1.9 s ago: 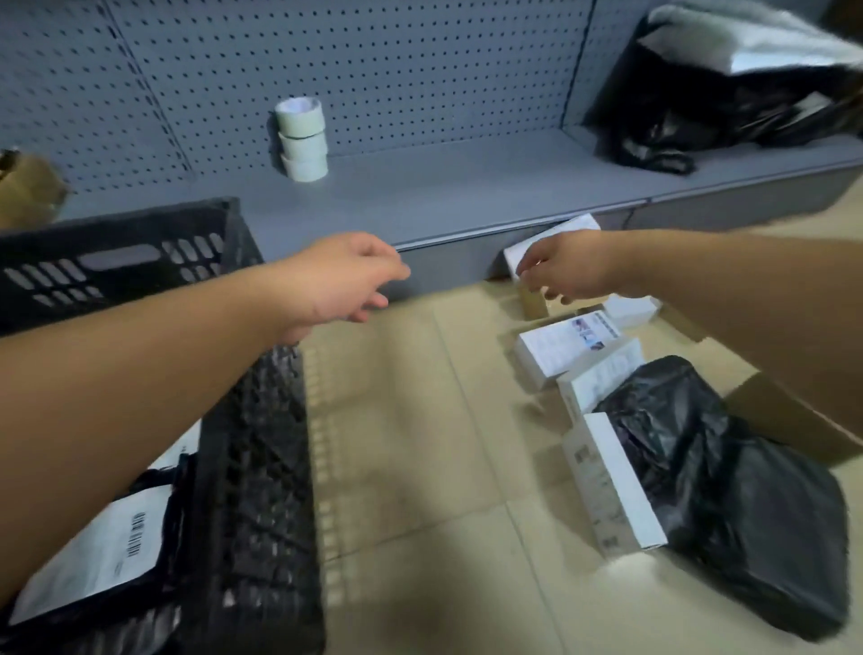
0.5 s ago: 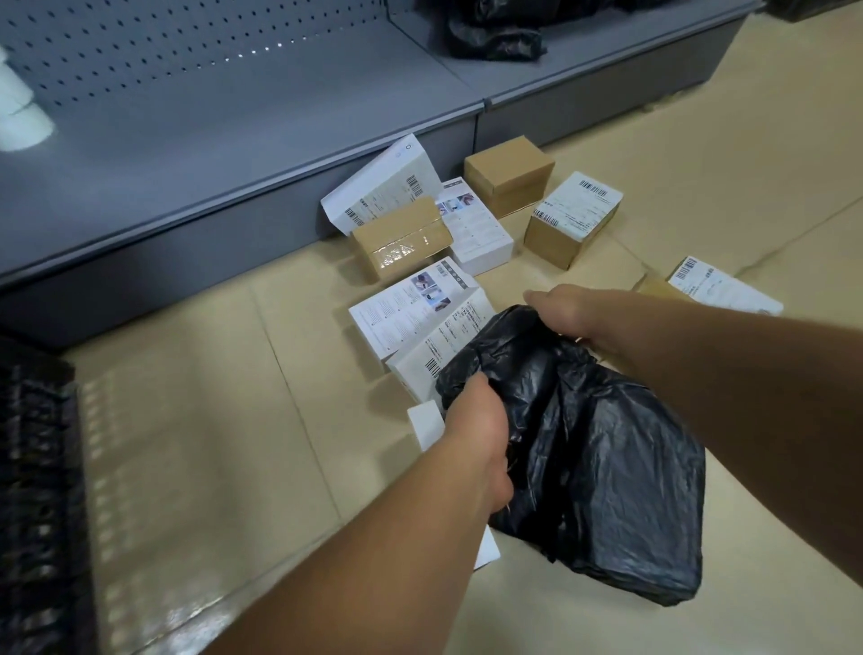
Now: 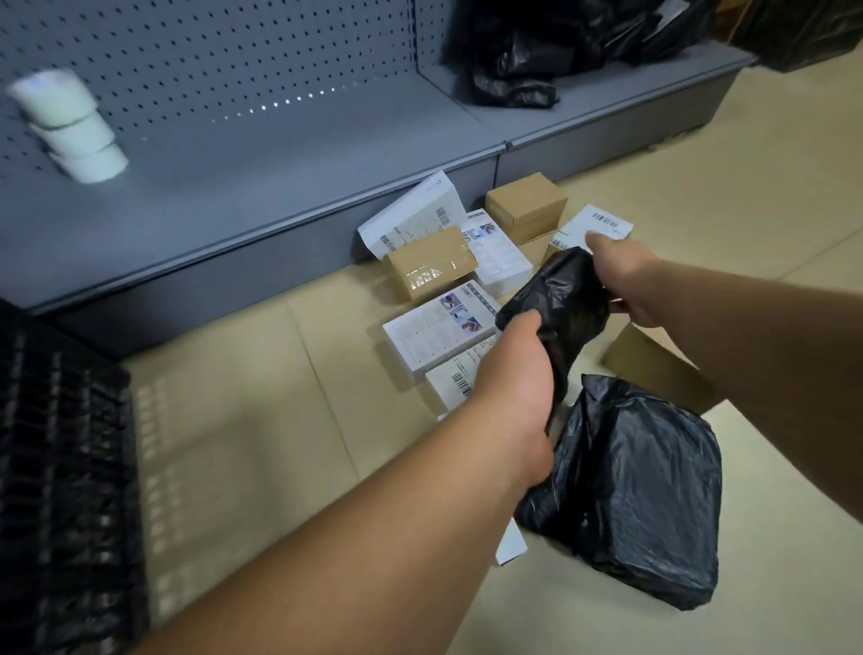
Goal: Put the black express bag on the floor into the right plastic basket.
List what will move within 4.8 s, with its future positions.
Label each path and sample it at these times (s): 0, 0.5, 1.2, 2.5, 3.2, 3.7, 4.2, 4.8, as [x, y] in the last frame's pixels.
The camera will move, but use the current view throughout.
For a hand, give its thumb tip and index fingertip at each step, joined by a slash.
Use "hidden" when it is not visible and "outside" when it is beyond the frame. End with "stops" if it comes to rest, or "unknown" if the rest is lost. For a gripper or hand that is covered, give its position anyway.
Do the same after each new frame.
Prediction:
black express bag with label: [560, 304] [349, 278] outside outside outside outside outside outside
left hand: [540, 320]/[548, 350] [238, 251]/[273, 273] outside outside outside outside outside outside
right hand: [591, 235]/[586, 255] [448, 174]/[433, 225] outside/[1, 289] outside outside outside outside outside

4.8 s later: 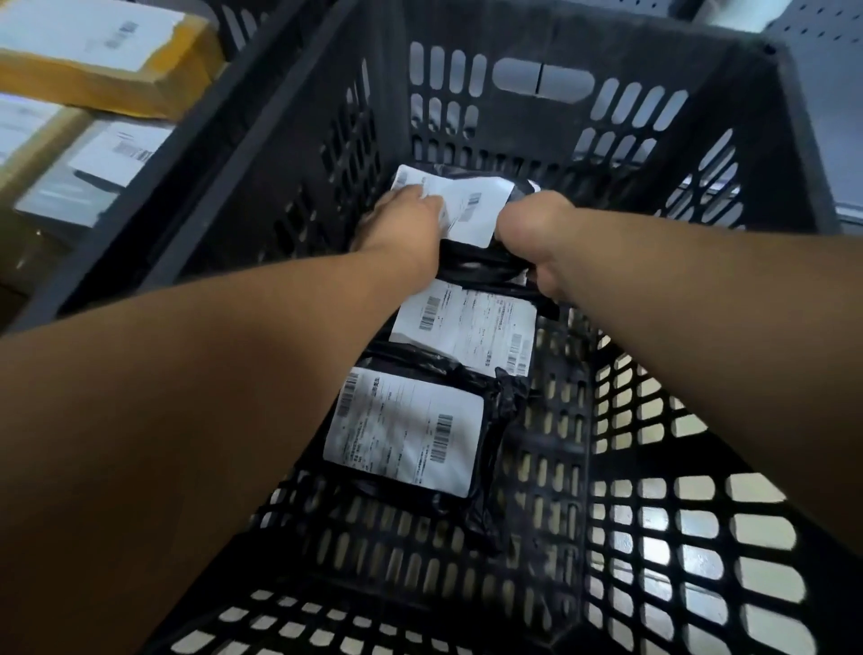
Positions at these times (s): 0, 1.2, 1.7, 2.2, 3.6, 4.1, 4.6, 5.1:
black express bag with label: outside outside outside outside outside outside outside [691, 196]
left hand: [411, 241]/[433, 210] outside outside outside outside outside outside [518, 116]/[537, 121]
right hand: [505, 229]/[498, 218] outside outside outside outside outside unknown

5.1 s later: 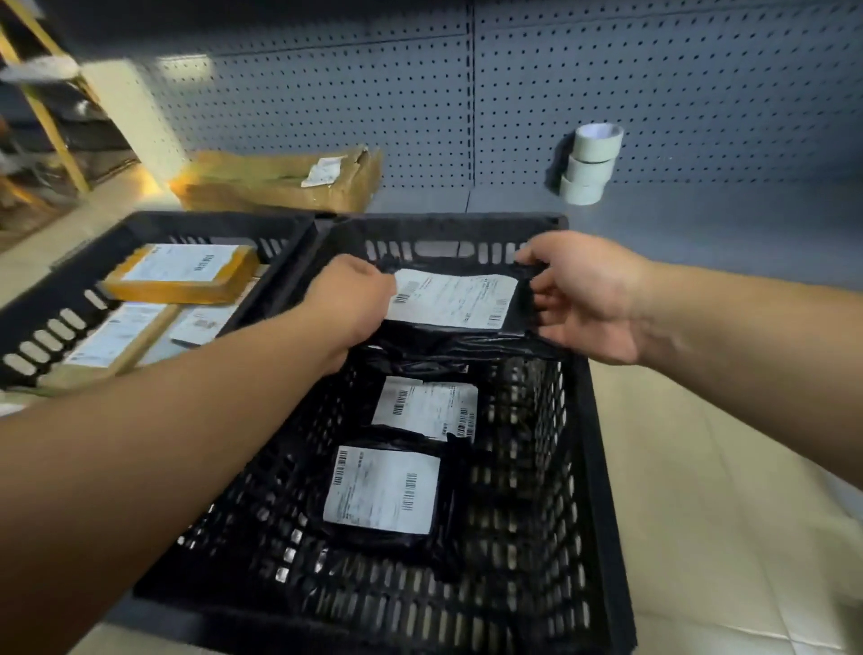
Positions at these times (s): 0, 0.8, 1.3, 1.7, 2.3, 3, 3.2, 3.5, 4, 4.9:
black express bag with label: [458, 313] [401, 399] [397, 400] stops
left hand: [389, 288]/[399, 288] [354, 393]/[355, 391] [347, 422]/[353, 426] unknown

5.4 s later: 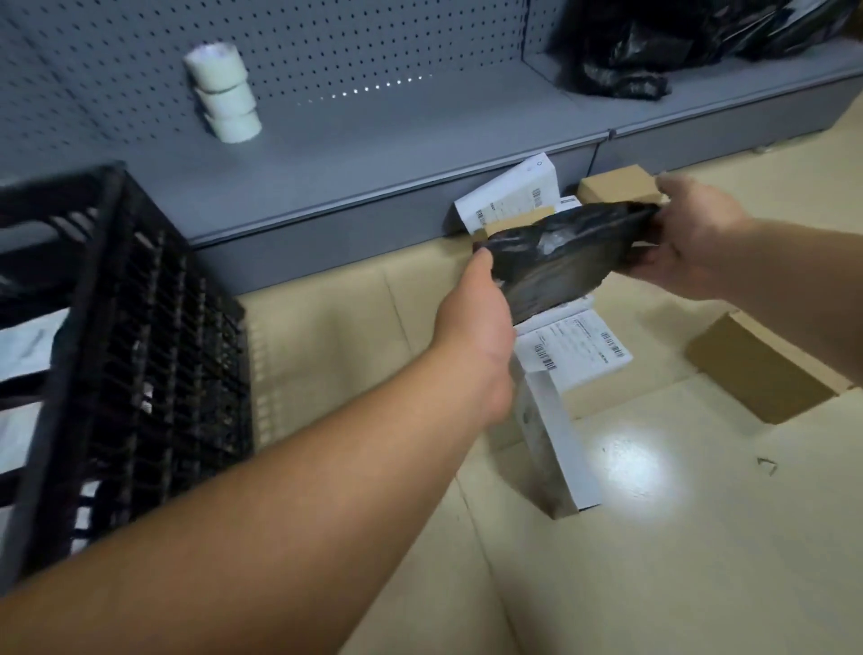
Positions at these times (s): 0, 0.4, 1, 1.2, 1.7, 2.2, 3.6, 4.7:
black express bag with label: [564, 257] [393, 257] [21, 301] outside outside outside outside outside
left hand: [490, 251]/[513, 279] [301, 224]/[314, 239] outside outside outside outside outside [102, 175]/[128, 194]
right hand: [655, 185]/[620, 211] [502, 187]/[473, 245] [218, 197]/[215, 252] [103, 198]/[120, 247] outside outside [10, 558]/[49, 543] [282, 175]/[294, 202]

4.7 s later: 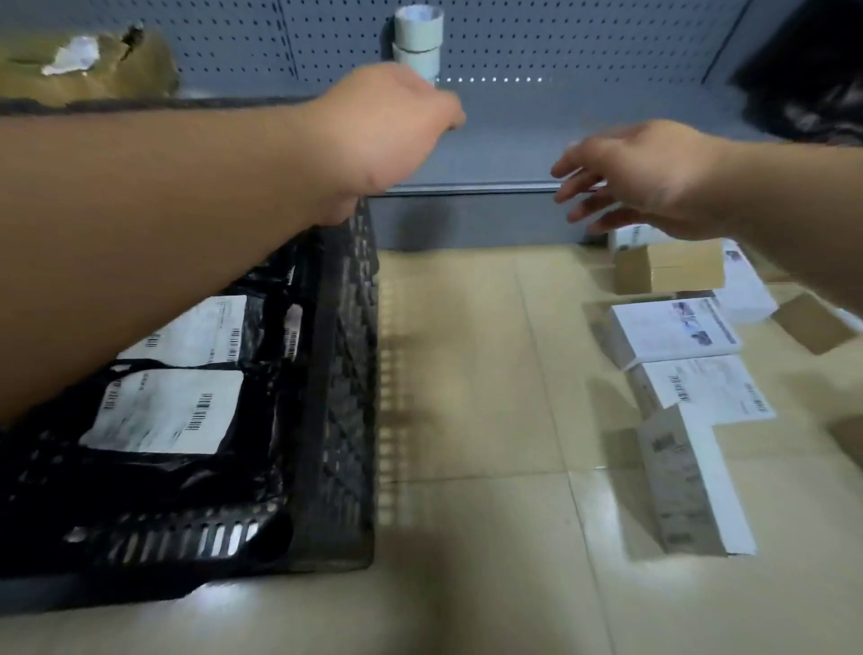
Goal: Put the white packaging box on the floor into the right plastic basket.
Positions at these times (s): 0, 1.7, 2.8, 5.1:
white packaging box with pictures: [672, 331] [716, 330] [613, 189] [206, 225]
left hand: [459, 114]/[442, 137] [655, 315]/[658, 332] [518, 133]/[508, 150] [170, 261]/[162, 204]
right hand: [566, 152]/[553, 180] [739, 303]/[727, 326] [692, 163]/[652, 191] [250, 231]/[242, 236]

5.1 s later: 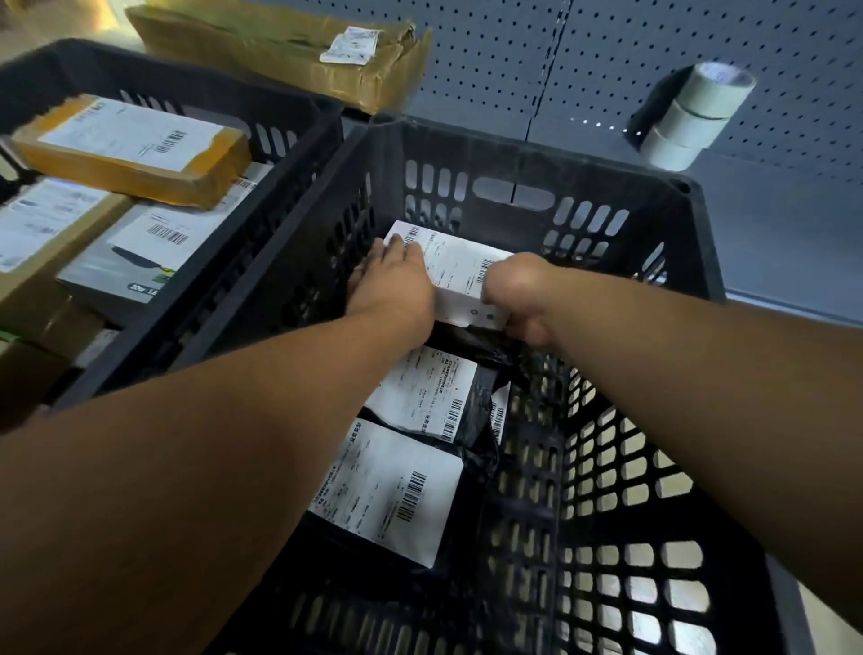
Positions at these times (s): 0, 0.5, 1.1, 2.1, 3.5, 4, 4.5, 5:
white packaging box with pictures: [454, 274] [455, 273] [471, 285] stops
left hand: [399, 298]/[405, 232] [409, 298]/[403, 236] [495, 218]/[484, 187] outside outside outside outside outside
right hand: [500, 294]/[486, 295] [503, 313]/[494, 309] [741, 154]/[720, 161] outside outside outside outside outside

